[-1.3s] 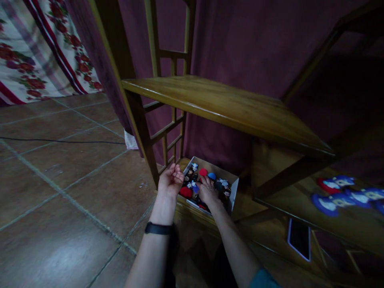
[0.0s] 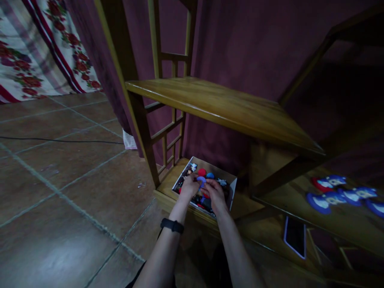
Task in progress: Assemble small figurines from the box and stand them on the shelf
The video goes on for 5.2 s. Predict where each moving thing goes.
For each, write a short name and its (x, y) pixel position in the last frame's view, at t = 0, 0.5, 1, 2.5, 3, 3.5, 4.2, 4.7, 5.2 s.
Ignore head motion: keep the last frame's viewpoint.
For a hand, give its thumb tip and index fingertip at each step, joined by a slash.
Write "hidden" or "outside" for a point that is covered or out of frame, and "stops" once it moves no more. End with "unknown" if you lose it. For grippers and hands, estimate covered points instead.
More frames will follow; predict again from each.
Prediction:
purple round base: (201, 181) (180, 169) (181, 170) (203, 180) (204, 182) (206, 183) (206, 181) (208, 182) (207, 184)
left hand: (202, 183)/(201, 179) (182, 171)/(180, 166) (183, 171)/(182, 166) (207, 190)/(207, 175) unknown
right hand: (205, 183)/(206, 181) (210, 184)/(207, 183) (194, 186)/(190, 183) (216, 185)/(216, 181) (212, 184)/(213, 179) stops

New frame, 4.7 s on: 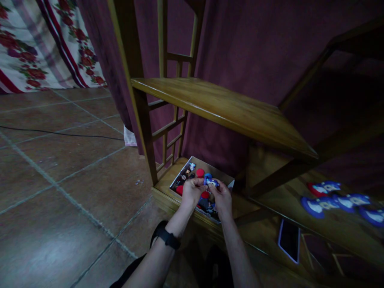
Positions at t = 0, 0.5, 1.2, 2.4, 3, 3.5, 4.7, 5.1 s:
purple round base: (205, 182) (204, 184) (204, 187) (215, 271) outside outside outside outside
small white and purple figurine: (212, 182) (212, 184) (210, 184) (215, 258) (226, 286) outside outside outside
left hand: (211, 188)/(210, 183) (208, 185)/(208, 183) (205, 185)/(202, 185) (213, 267)/(210, 260) outside outside outside/(221, 287) outside
right hand: (211, 185)/(211, 180) (211, 186)/(210, 180) (210, 185)/(209, 180) (229, 281)/(223, 256) outside/(221, 283) outside/(232, 284) outside/(231, 287) outside

